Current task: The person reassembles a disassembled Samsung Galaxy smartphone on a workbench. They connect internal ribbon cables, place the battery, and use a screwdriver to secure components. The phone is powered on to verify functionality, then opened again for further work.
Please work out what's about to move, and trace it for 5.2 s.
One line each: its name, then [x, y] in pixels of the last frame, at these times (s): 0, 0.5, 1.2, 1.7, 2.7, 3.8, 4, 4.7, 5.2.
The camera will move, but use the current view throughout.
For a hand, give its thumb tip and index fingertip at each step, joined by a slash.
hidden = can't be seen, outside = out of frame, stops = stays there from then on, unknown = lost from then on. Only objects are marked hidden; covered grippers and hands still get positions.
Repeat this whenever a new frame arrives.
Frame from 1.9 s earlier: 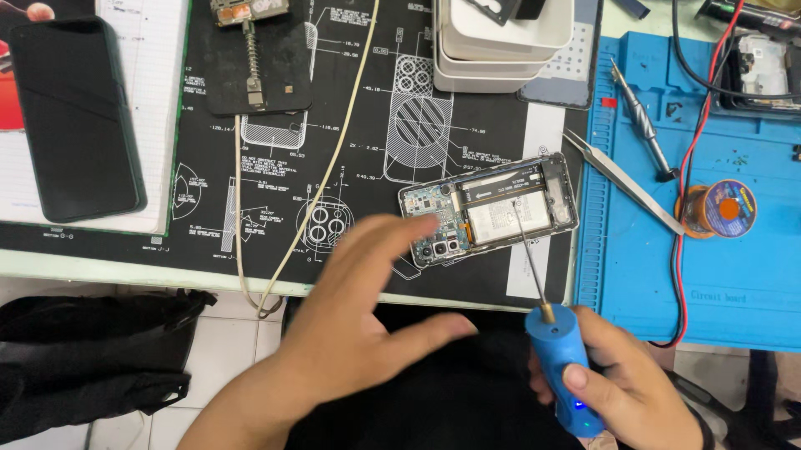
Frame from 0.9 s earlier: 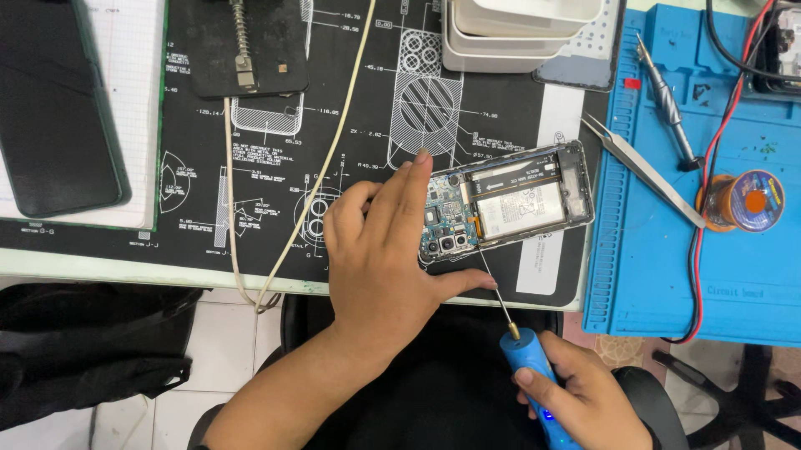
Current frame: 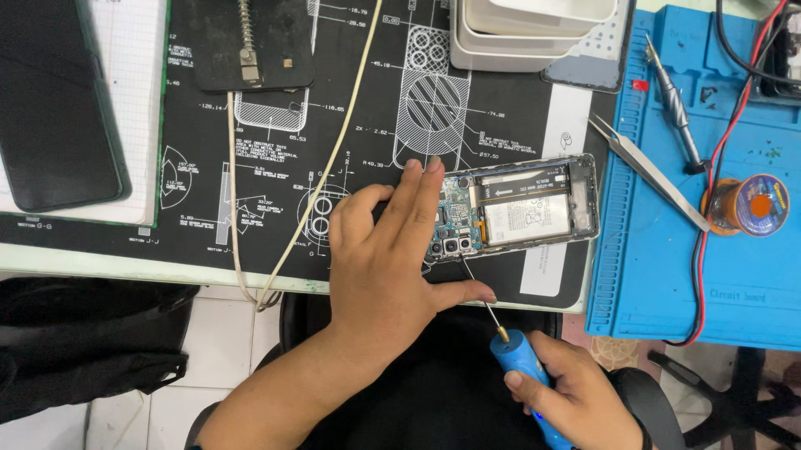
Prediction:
opened smartphone with exposed board and battery: [507, 207] [503, 215] [498, 214] [498, 217] [498, 226] [494, 236] stops
left hand: [491, 301]/[433, 167] [447, 279]/[422, 161] [467, 284]/[432, 173] [466, 289]/[438, 179] [464, 291]/[443, 185] [445, 291]/[442, 202] [445, 291]/[447, 208] stops
right hand: [509, 378]/[519, 376] [522, 376]/[540, 368] [522, 375]/[542, 364] [515, 374]/[538, 364] [515, 374]/[527, 356] [515, 379]/[536, 364] [514, 381]/[532, 360] stops

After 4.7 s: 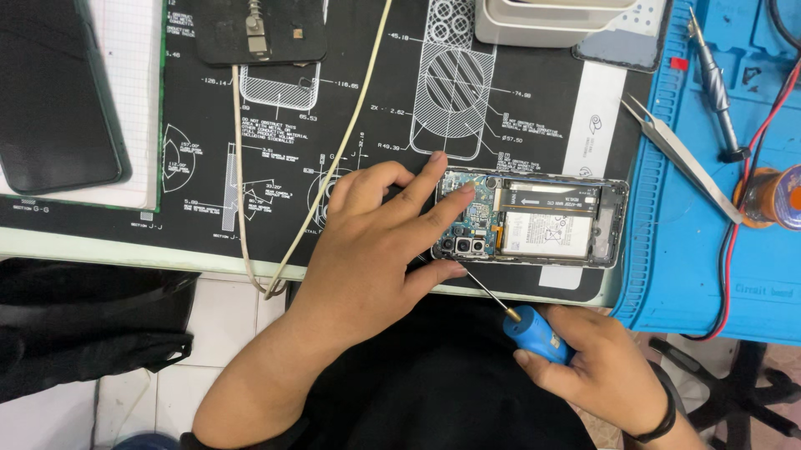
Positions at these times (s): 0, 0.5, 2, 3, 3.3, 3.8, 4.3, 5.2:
blue-handled rotary tool with thin metal rod: [521, 321] [521, 322] [519, 322] [532, 322] [526, 321] [521, 317] [521, 325] [451, 346]
left hand: [463, 277]/[472, 191] [461, 279]/[473, 191] [449, 274]/[474, 185] [481, 286]/[449, 157] [481, 285]/[457, 165] [482, 285]/[463, 173] [474, 297]/[469, 186] [470, 367]/[472, 348]
right hand: [525, 360]/[544, 344] [526, 361]/[547, 344] [520, 362]/[545, 344] [532, 361]/[551, 338] [528, 360]/[552, 343] [523, 356]/[548, 339] [529, 368]/[531, 327] [586, 363]/[588, 304]

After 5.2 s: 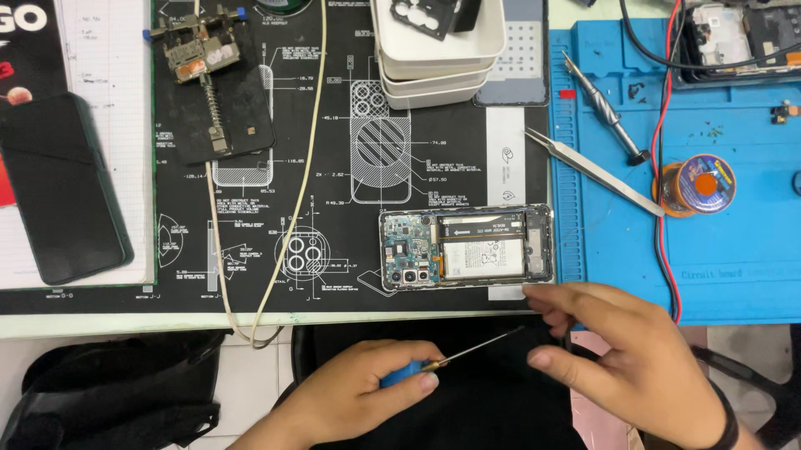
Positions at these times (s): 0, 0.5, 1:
blue-handled rotary tool with thin metal rod: [421, 369] [400, 410] [391, 417]
left hand: [436, 384]/[444, 370] [410, 420]/[403, 415] [400, 429]/[384, 418]
right hand: [526, 361]/[522, 309] [491, 414]/[493, 403] [491, 414]/[516, 413]

